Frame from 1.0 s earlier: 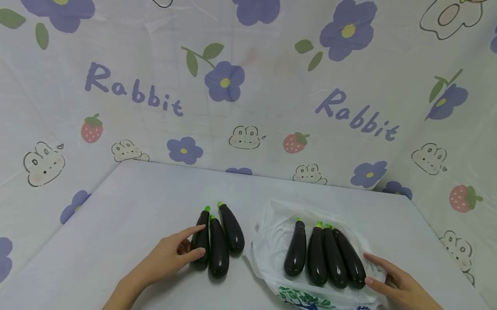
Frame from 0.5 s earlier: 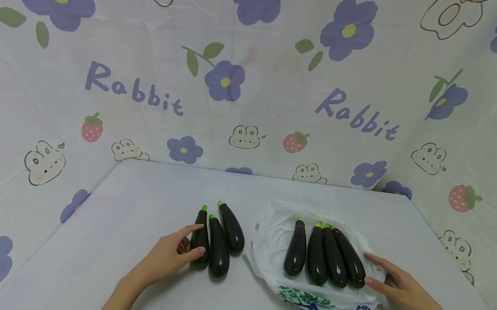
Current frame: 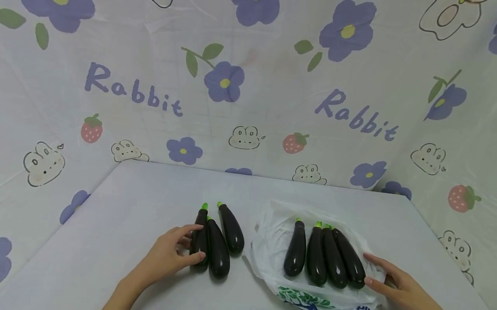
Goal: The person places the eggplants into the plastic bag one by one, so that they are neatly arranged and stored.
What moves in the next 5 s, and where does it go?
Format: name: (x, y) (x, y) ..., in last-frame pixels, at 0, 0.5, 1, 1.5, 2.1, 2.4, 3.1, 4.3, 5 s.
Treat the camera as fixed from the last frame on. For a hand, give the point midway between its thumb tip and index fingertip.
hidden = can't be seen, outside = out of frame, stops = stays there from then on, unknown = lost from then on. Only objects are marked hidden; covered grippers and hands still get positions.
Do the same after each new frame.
dark purple eggplant: (200, 240) (201, 241) (201, 241) (201, 241) (197, 236) (197, 231) (217, 228) (279, 239) (285, 247)
left hand: (213, 233) (214, 234) (216, 235) (215, 235) (211, 230) (210, 226) (228, 226) (285, 230) (290, 240)

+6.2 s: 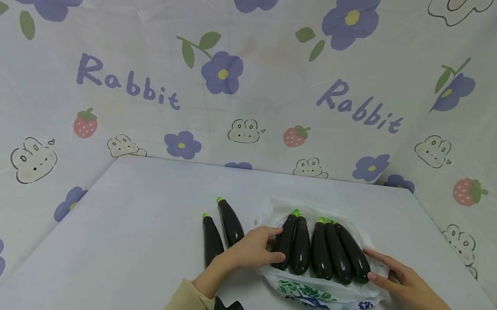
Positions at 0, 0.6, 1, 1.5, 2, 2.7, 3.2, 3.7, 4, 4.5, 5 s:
left hand: (286, 235) (287, 236) (287, 236) (271, 221) (232, 218) (219, 226) (221, 225) (223, 226) stops

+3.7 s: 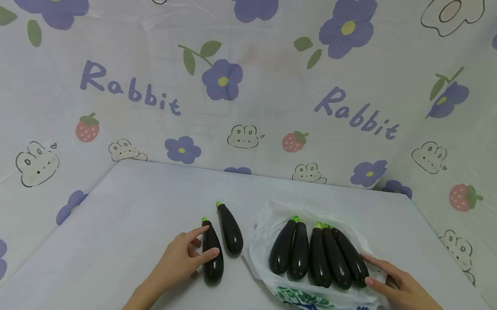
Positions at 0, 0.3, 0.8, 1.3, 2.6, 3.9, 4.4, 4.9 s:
dark purple eggplant: (212, 251) (212, 251) (210, 252) (209, 250) (207, 245) (208, 246) (208, 244) (225, 239)
left hand: (222, 230) (224, 232) (224, 235) (223, 234) (220, 231) (220, 230) (221, 230) (238, 226)

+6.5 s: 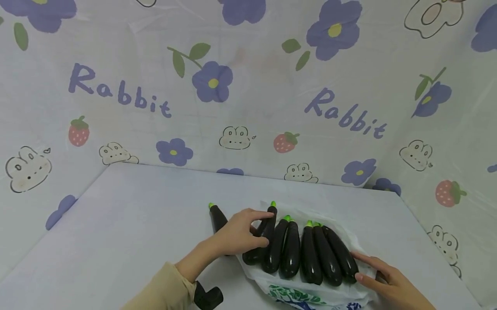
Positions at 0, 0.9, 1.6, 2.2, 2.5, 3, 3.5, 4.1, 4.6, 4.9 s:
left hand: (273, 220) (270, 226) (267, 220) (267, 222) (262, 216) (226, 212) (227, 213) (231, 217) stops

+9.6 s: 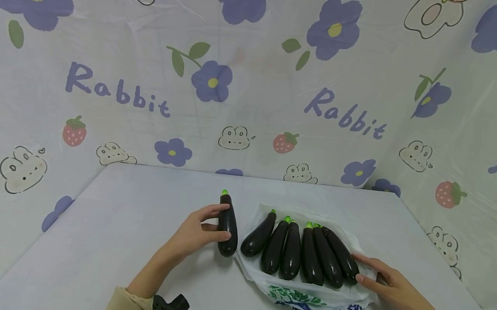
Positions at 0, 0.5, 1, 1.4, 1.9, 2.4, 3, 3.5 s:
dark purple eggplant: (227, 225) (229, 227) (233, 227) (243, 231) (276, 239) (291, 244) (302, 249) (304, 250)
left hand: (235, 214) (237, 215) (241, 216) (251, 220) (283, 227) (298, 231) (312, 235) (307, 229)

